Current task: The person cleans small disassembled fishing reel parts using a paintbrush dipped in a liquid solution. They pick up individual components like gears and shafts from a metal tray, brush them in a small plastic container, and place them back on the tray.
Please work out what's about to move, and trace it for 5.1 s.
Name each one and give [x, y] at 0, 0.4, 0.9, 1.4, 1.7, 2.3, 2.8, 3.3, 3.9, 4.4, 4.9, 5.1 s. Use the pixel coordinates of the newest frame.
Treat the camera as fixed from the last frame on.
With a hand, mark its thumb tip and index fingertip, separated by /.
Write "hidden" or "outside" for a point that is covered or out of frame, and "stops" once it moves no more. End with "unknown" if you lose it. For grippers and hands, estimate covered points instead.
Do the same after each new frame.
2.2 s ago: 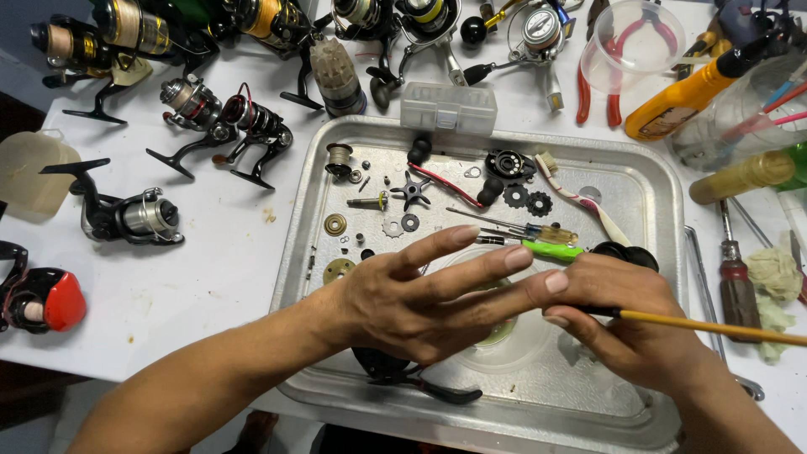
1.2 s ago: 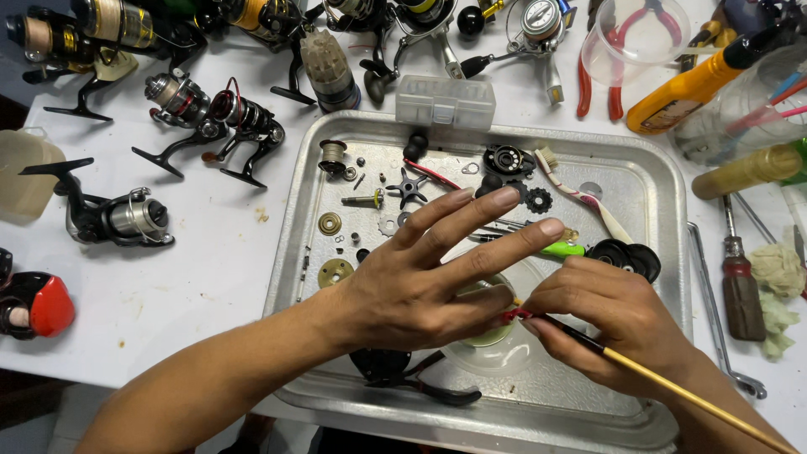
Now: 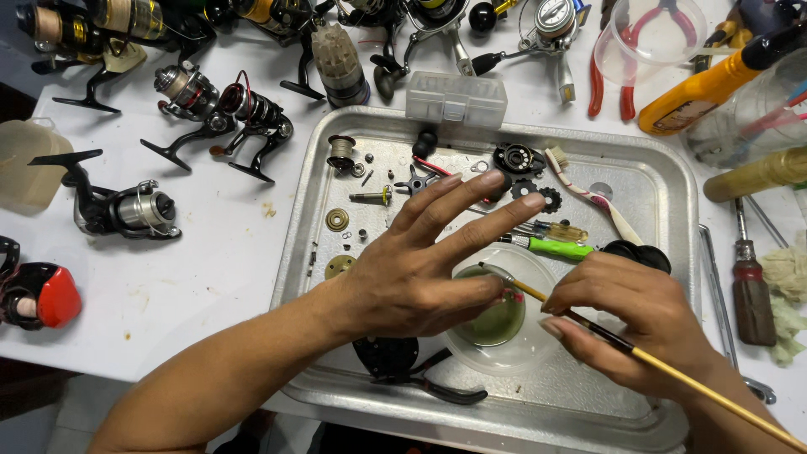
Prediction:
yellow-handled paintbrush: [630, 349] [677, 322] [659, 340] [658, 341] [659, 341] [660, 340] [662, 343] [647, 341] [665, 341] [657, 352] stops
small red reel part: [516, 296] [493, 281] [491, 280] [489, 284] [491, 283] [490, 285] [493, 285] [493, 281] [493, 284] [495, 286] stops
left hand: [511, 286]/[485, 285] [485, 287]/[470, 276] [492, 286]/[467, 281] [497, 283]/[461, 288] [500, 282]/[460, 289] [505, 288]/[473, 287] [506, 285]/[464, 288] [502, 280]/[461, 288] [500, 282]/[456, 292] [502, 282]/[465, 289] stops
right hand: [546, 321]/[550, 315] [618, 314]/[602, 304] [564, 320]/[553, 306] [564, 322]/[544, 308] [565, 319]/[548, 305] [568, 323]/[549, 311] [569, 320]/[551, 308] [545, 319]/[542, 316] [569, 319]/[557, 305] [561, 323]/[554, 309] [558, 328]/[550, 311] [558, 324]/[547, 312]

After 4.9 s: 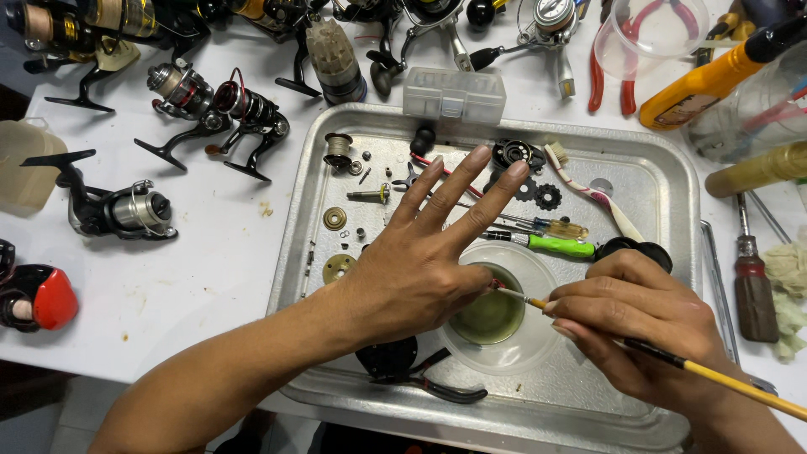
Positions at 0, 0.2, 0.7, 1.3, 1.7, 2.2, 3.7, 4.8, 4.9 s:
yellow-handled paintbrush: [657, 352] [656, 350] [670, 324] [594, 364] [678, 327] [675, 345] [663, 355] [682, 349] [671, 347]
small red reel part: [497, 285] [497, 287] [504, 295] [512, 318] [496, 284] [495, 288] [495, 283] [499, 285] [501, 287]
left hand: [500, 281]/[470, 288] [500, 284]/[466, 291] [505, 298]/[488, 293] [515, 313]/[491, 304] [504, 285]/[484, 276] [511, 280]/[485, 280] [514, 279]/[481, 272] [504, 270]/[476, 283] [504, 269]/[473, 282]
right hand: [558, 325]/[551, 308] [558, 321]/[548, 309] [583, 299]/[561, 288] [518, 324]/[528, 311] [593, 314]/[574, 293] [584, 328]/[554, 318] [571, 330]/[549, 321] [597, 332]/[565, 329] [582, 325]/[561, 323]

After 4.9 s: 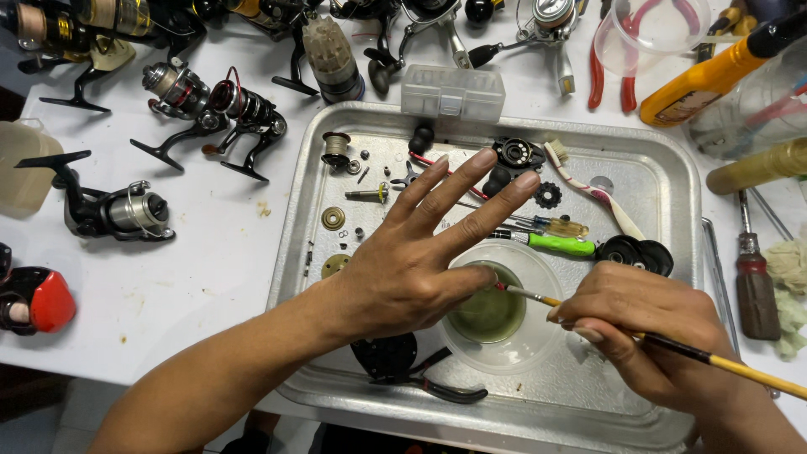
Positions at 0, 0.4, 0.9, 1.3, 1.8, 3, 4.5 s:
yellow-handled paintbrush: [672, 347] [659, 359] [675, 344] [634, 338] [620, 345] [614, 341] [658, 334]
small red reel part: [499, 286] [496, 289] [492, 293] [479, 281] hidden [468, 292] hidden
left hand: [503, 268]/[472, 282] [501, 266]/[494, 253] [483, 294]/[451, 298] [468, 332]/[457, 305] [456, 406]/[441, 303] [452, 378]/[459, 320] [516, 282]/[496, 287]
right hand: [582, 325]/[560, 323] [571, 337]/[545, 326] [585, 322]/[560, 318] [539, 324]/[541, 308] [522, 326]/[520, 305] [521, 327]/[514, 311] [557, 320]/[555, 316]

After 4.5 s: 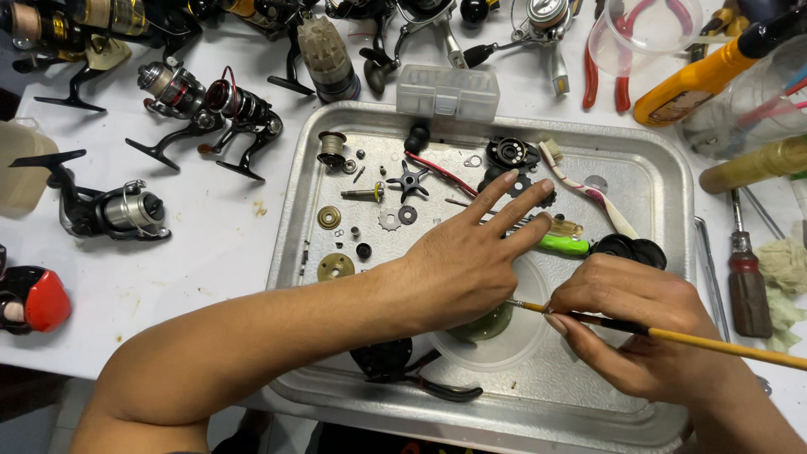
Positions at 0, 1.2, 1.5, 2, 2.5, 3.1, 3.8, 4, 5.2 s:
yellow-handled paintbrush: [649, 330] [626, 355] [629, 355] [614, 366] [613, 363] [615, 355] [652, 335] [655, 334] [638, 325]
small red reel part: hidden [514, 310] [517, 306] [494, 308] [399, 238] [394, 251] hidden hidden hidden
left hand: [511, 280]/[492, 286] [516, 309]/[504, 297] [504, 318]/[498, 297] [484, 311]/[478, 290] [389, 253]/[382, 235] [433, 257]/[421, 243] [534, 285]/[514, 271] [516, 278]/[524, 253] [492, 268]/[470, 269]
right hand: [551, 318]/[549, 314] [521, 318]/[521, 308] [526, 317]/[526, 306] [519, 330]/[528, 313] [531, 317]/[535, 321] [526, 323]/[522, 307] [570, 312]/[531, 282] [574, 309]/[521, 278] [537, 308]/[535, 292]

